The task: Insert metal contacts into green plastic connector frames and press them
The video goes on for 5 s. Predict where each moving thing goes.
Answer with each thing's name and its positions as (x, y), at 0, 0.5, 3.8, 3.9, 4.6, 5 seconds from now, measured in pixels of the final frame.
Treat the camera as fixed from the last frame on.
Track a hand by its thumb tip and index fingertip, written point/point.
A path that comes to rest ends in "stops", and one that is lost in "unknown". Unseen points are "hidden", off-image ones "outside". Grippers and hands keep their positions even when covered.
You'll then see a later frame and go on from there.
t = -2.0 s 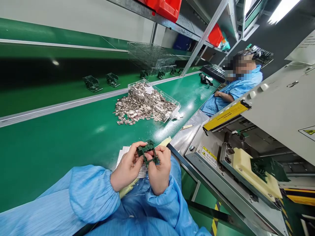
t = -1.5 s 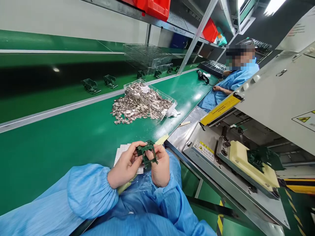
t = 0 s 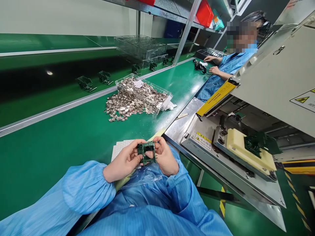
green plastic connector frame: (147, 152) (205, 168) hidden hidden hidden hidden
green plastic connector frame: hidden hidden (48, 117) (67, 130) (79, 138) (125, 142)
left hand: (146, 155)/(147, 144) (196, 166)/(203, 145) (51, 119)/(47, 108) (66, 130)/(66, 119) (88, 143)/(78, 134) (128, 150)/(123, 136)
right hand: (147, 153)/(154, 142) (226, 205)/(215, 157) (126, 108)/(127, 109) (126, 108)/(126, 110) (128, 116)/(128, 117) (134, 145)/(138, 140)

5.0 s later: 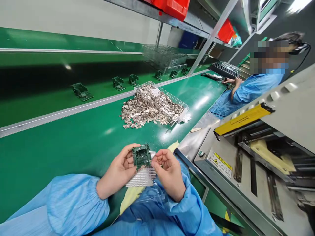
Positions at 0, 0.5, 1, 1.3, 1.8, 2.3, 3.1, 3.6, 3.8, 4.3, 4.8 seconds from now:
green plastic connector frame: (142, 157) (145, 162) (144, 162) (143, 166) (152, 177) (155, 155) (157, 156) (153, 158) (154, 159) (157, 161) (202, 196)
left hand: (144, 166)/(139, 148) (141, 165)/(143, 152) (141, 166)/(141, 154) (141, 166)/(141, 156) (148, 180)/(150, 168) (155, 159)/(154, 148) (156, 158)/(155, 148) (154, 160)/(151, 150) (153, 161)/(152, 150) (152, 163)/(153, 153) (194, 194)/(197, 172)
right hand: (151, 162)/(155, 156) (148, 164)/(155, 159) (149, 165)/(155, 161) (145, 168)/(153, 163) (154, 179)/(163, 177) (157, 185)/(153, 189) (153, 182)/(154, 191) (168, 182)/(162, 179) (164, 164)/(162, 163) (155, 160)/(158, 164) (211, 230)/(218, 186)

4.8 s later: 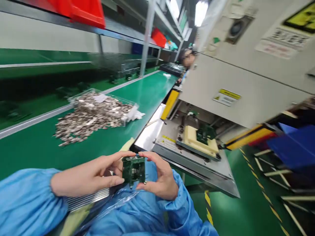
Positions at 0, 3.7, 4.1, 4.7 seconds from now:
green plastic connector frame: hidden outside outside (57, 174)
left hand: (126, 172)/(136, 153) outside outside (56, 182)/(54, 163)

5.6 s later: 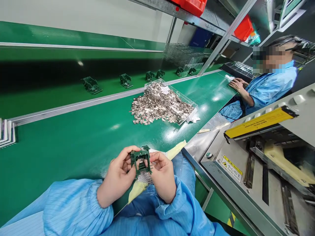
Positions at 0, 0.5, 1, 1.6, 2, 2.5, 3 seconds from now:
green plastic connector frame: (141, 161) (155, 173) (159, 156) (159, 155) (157, 153) (160, 157) (163, 162)
left hand: (141, 161)/(139, 151) (154, 178)/(154, 162) (158, 158)/(158, 147) (159, 158)/(157, 147) (158, 155)/(154, 145) (155, 159)/(156, 148) (158, 164)/(160, 153)
right hand: (142, 161)/(149, 163) (158, 174)/(163, 177) (163, 177)/(159, 186) (162, 172)/(160, 179) (179, 172)/(175, 163) (161, 158)/(160, 159) (164, 160)/(164, 165)

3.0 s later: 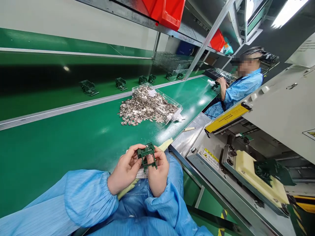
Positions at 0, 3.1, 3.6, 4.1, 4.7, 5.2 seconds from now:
green plastic connector frame: (263, 170) (75, 86) (84, 88) stops
green plastic connector frame: hidden outside outside outside (92, 142) (92, 144)
left hand: (143, 158)/(145, 148) (80, 84)/(67, 80) outside outside (95, 156)/(77, 129) (94, 151)/(93, 136)

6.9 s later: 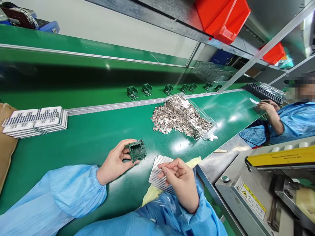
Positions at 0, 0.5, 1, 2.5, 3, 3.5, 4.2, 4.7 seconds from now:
green plastic connector frame: (137, 151) (144, 163) (145, 166) (147, 170) (151, 172) (151, 173) (150, 176) (154, 181)
small metal contact: (161, 168) (159, 174) (153, 173) hidden hidden hidden hidden hidden
left hand: (139, 161)/(136, 143) (145, 175)/(141, 153) (144, 178)/(144, 157) (146, 172)/(147, 162) (150, 175)/(149, 163) (151, 178)/(148, 165) (150, 177)/(146, 167) (151, 183)/(150, 170)
right hand: (162, 167)/(166, 171) (163, 175)/(160, 175) (157, 174)/(154, 176) (151, 172)/(151, 174) (154, 174)/(153, 177) (156, 177)/(155, 178) (154, 183)/(154, 181) (155, 183)/(158, 185)

